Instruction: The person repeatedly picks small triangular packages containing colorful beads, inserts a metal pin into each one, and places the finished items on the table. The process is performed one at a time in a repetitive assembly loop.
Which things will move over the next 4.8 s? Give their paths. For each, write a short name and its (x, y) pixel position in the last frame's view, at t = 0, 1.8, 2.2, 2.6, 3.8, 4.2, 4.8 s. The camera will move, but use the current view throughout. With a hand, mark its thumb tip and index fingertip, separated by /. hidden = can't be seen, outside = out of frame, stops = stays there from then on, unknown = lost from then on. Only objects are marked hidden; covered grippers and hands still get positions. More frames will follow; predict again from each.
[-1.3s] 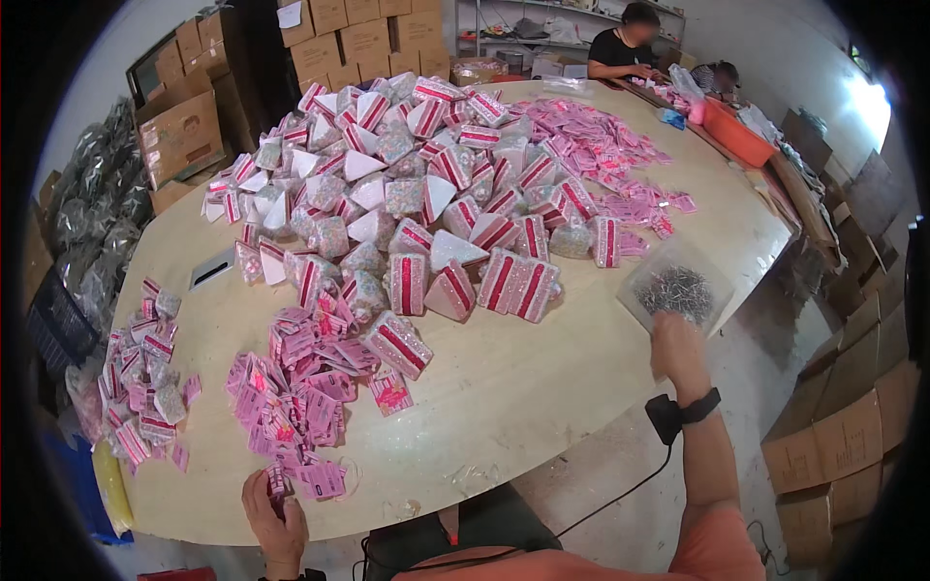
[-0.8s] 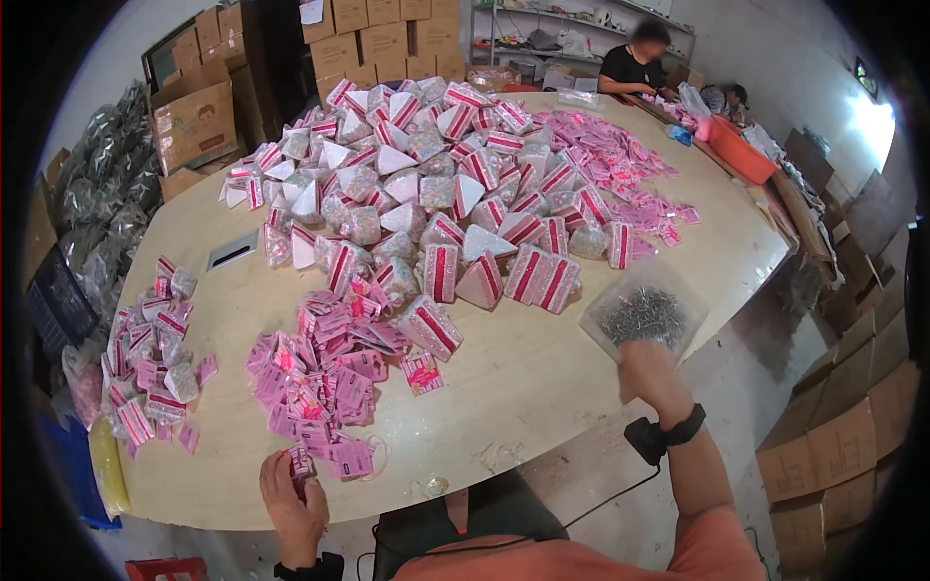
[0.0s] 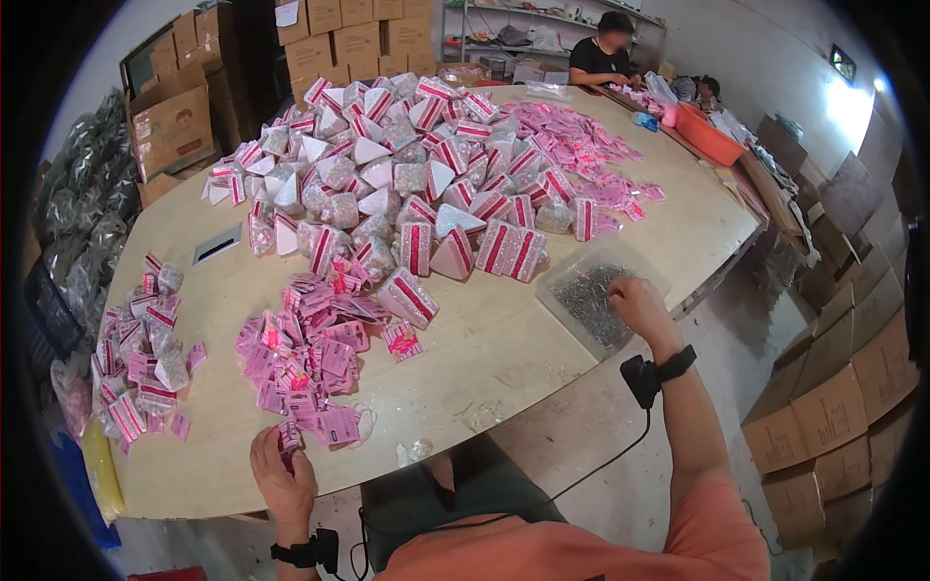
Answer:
clear plastic tray full of metal pins: (599, 298) (602, 295) (607, 290) (606, 288) (582, 307) (509, 315) (491, 371)
clear plastic tray with fewer metal pins: hidden hidden hidden hidden hidden (619, 295) (661, 255)
left hand: (293, 457)/(274, 432) (290, 460)/(272, 436) (318, 447)/(300, 420) (567, 363)/(588, 328) (527, 324)/(529, 303) (445, 360)/(433, 315) (427, 395)/(434, 368)
right hand: (612, 300)/(612, 296) (586, 320)/(588, 320) (597, 307)/(601, 308) (593, 319)/(596, 318) (660, 320)/(657, 317) (639, 311)/(653, 298) (692, 270)/(701, 270)

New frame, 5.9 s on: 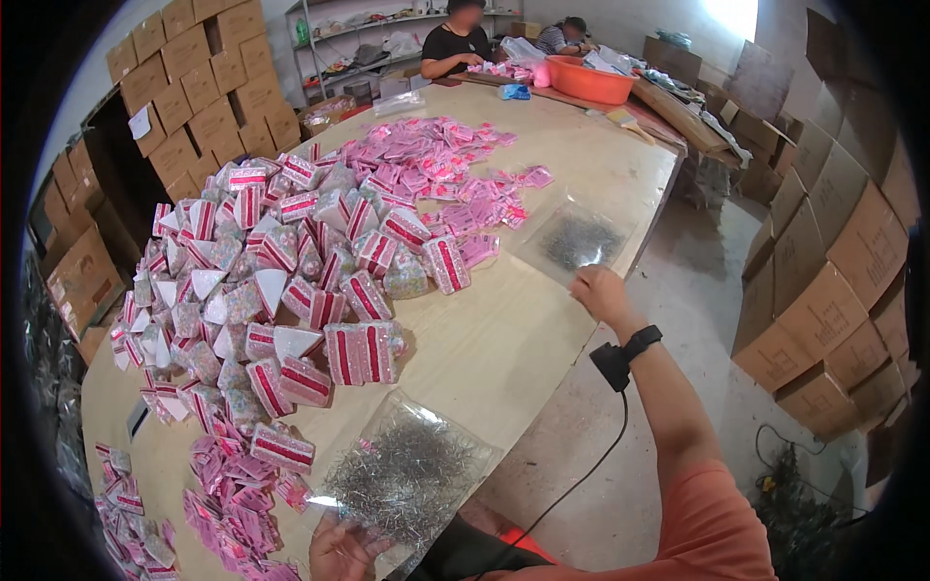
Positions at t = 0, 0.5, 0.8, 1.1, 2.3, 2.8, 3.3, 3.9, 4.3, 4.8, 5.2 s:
clear plastic tray full of metal pins: (404, 476) (402, 476) (402, 474) (403, 476) (384, 492) (400, 490) (435, 438) (459, 419) (449, 434) (457, 434) (446, 440)
empty clear plastic tray: (574, 244) (570, 244) (569, 238) (580, 210) (466, 406) (466, 406) (466, 406) hidden hidden hidden hidden
left hand: (342, 528)/(351, 524) (343, 528)/(346, 519) (342, 528)/(344, 518) (341, 528)/(345, 517) (315, 554)/(320, 509) (311, 566)/(311, 502) (367, 470)/(383, 445) (389, 435)/(389, 421) (396, 450)/(342, 429) (394, 473)/(355, 434) (399, 486)/(357, 448)
right hand: (575, 286)/(581, 286) (587, 269)/(598, 272) (598, 238)/(608, 244) (617, 231)/(628, 234) (553, 460)/(567, 459) (473, 534)/(468, 514) (487, 524)/(470, 505) (508, 514)/(499, 508) (530, 398)/(529, 376) (525, 397)/(522, 373) (526, 396)/(520, 371)

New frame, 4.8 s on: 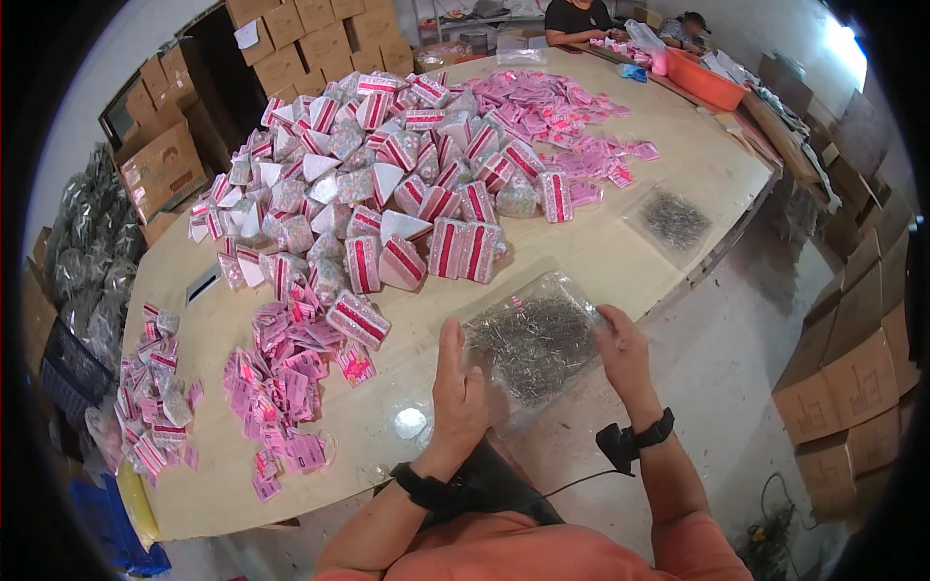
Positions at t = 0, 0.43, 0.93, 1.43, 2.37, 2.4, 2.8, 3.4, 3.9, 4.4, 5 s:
pink paper tag with string loop: (304, 452) (304, 452) (304, 452) (304, 452) (304, 452) (304, 452) (304, 452) (304, 452) (313, 450) (298, 445) (337, 457)
left hand: (461, 366)/(435, 322) (458, 384)/(432, 337) (461, 391)/(450, 350) (471, 384)/(458, 348) (474, 380)/(462, 345) (473, 380)/(461, 345) (473, 380)/(458, 346) (396, 442)/(395, 414) (321, 459)/(305, 430) (320, 460)/(285, 419) (364, 471)/(334, 432)
right hand: (598, 331)/(601, 310) (601, 329)/(601, 305) (516, 296)/(518, 294) (522, 297)/(530, 294) (547, 272)/(547, 277) (551, 276)/(551, 279) (667, 333)/(668, 331) (506, 356)/(507, 344) (520, 320)/(525, 320) (525, 324)/(528, 323) (398, 418)/(402, 415)

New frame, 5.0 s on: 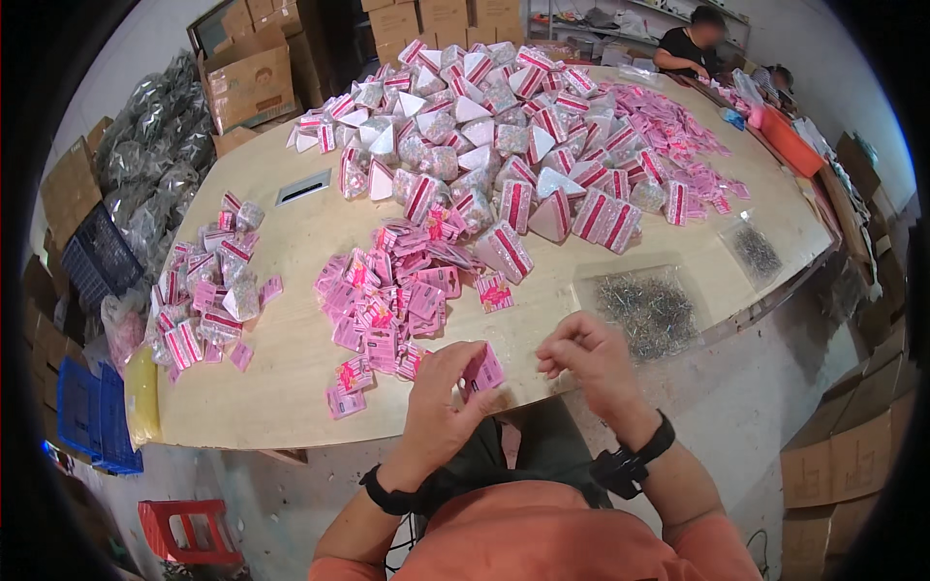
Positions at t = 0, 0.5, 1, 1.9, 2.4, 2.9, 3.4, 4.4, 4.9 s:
triangular cake-slice package with colorful beads: (503, 253) (503, 253) (503, 253) (503, 253) (503, 253) (505, 259) (495, 299) (475, 325) (462, 326)
pink paper tag with string loop: (482, 370) (518, 372) (532, 413) (548, 441) (558, 428) (568, 414) (579, 399) hidden hidden
left hand: (495, 394)/(478, 346) (503, 388)/(479, 347) (495, 359)/(490, 358) (490, 381)/(487, 390) (492, 357)/(492, 370) (483, 259)/(503, 227) (503, 325)/(475, 277) (486, 365)/(431, 286) (473, 361)/(407, 296)
right hand: (551, 343)/(553, 341) (520, 341)/(517, 338) (510, 353)/(503, 364) (499, 395)/(498, 383) (514, 376)/(514, 369) (540, 373)/(536, 373) (576, 327)/(560, 326) (548, 360)/(539, 339) (501, 377)/(491, 356)

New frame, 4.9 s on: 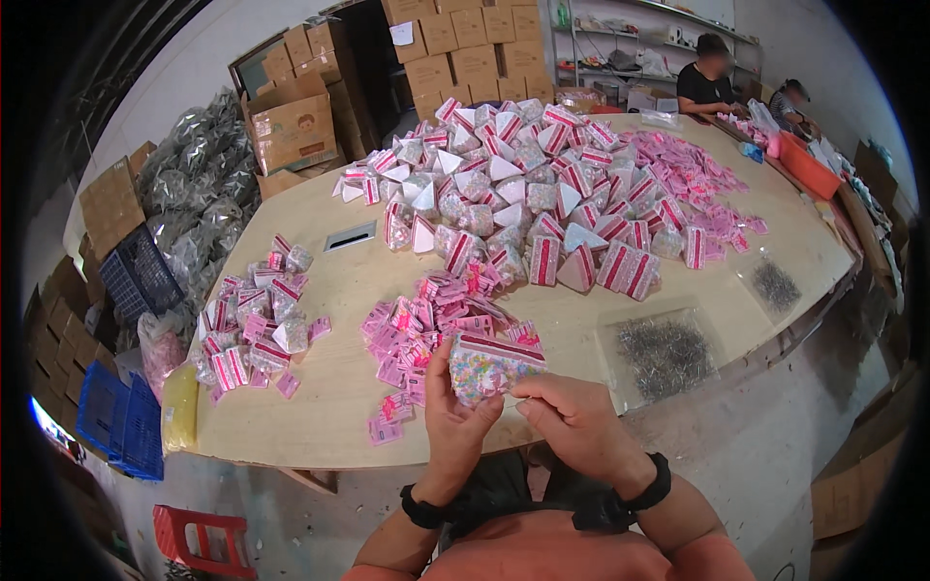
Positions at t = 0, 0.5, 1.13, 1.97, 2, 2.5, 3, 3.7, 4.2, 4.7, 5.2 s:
triangular cake-slice package with colorful beads: (494, 366) (485, 370) (491, 363) (492, 361) (492, 362) (491, 361) (491, 361) (485, 359) (473, 370) (248, 311) (280, 330)
left hand: (502, 395)/(447, 339) (491, 395)/(458, 341) (495, 389)/(450, 341) (503, 387)/(448, 340) (503, 387)/(448, 340) (502, 388)/(446, 341) (501, 388)/(446, 342) (498, 388)/(452, 351) (476, 391)/(437, 349) (258, 333)/(242, 328) (401, 437)/(388, 400)
right hand: (524, 408)/(517, 390) (531, 377)/(523, 364) (516, 391)/(511, 379) (520, 385)/(516, 376) (520, 384)/(515, 375) (522, 377)/(515, 373) (520, 377)/(513, 377) (527, 375)/(522, 371) (494, 378)/(486, 345) (521, 402)/(512, 400) (692, 358)/(689, 344)

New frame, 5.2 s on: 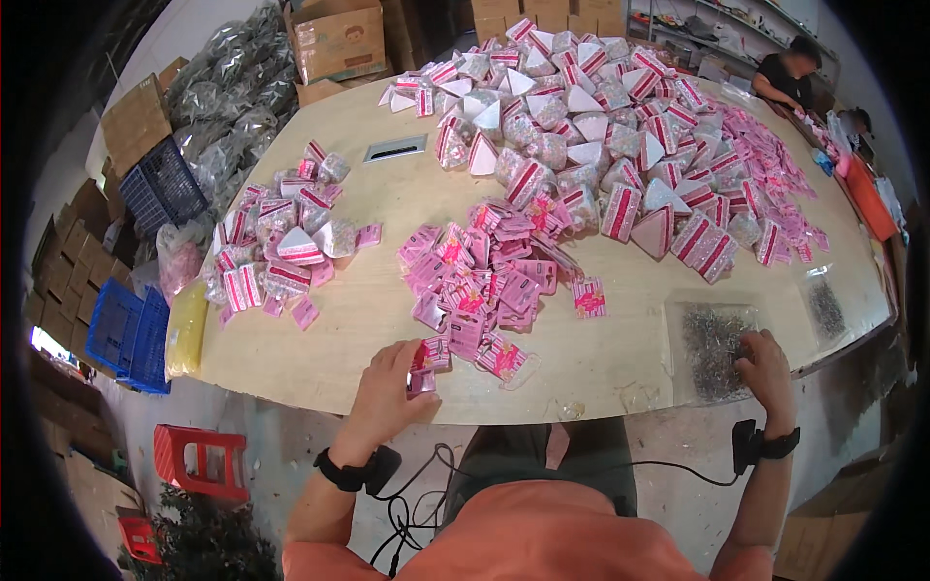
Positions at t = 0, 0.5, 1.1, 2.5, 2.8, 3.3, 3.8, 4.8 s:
pink paper tag with string loop: (429, 357) (435, 342) (434, 327) (575, 402) (564, 382) (568, 383) (634, 453) (611, 465)
left hand: (428, 386)/(419, 342) (439, 354)/(418, 306) (407, 290)/(436, 281) (573, 400)/(579, 332) (567, 381)/(565, 345) (567, 363)/(561, 362) (569, 388)/(589, 352) (564, 363)/(557, 371)
right hand: (746, 360)/(746, 344) (747, 345)/(748, 344) (754, 331)/(750, 327) (602, 354)/(600, 355) (599, 356)/(594, 357) (590, 367)/(575, 355) (579, 389)/(571, 401) (568, 385)/(571, 371)

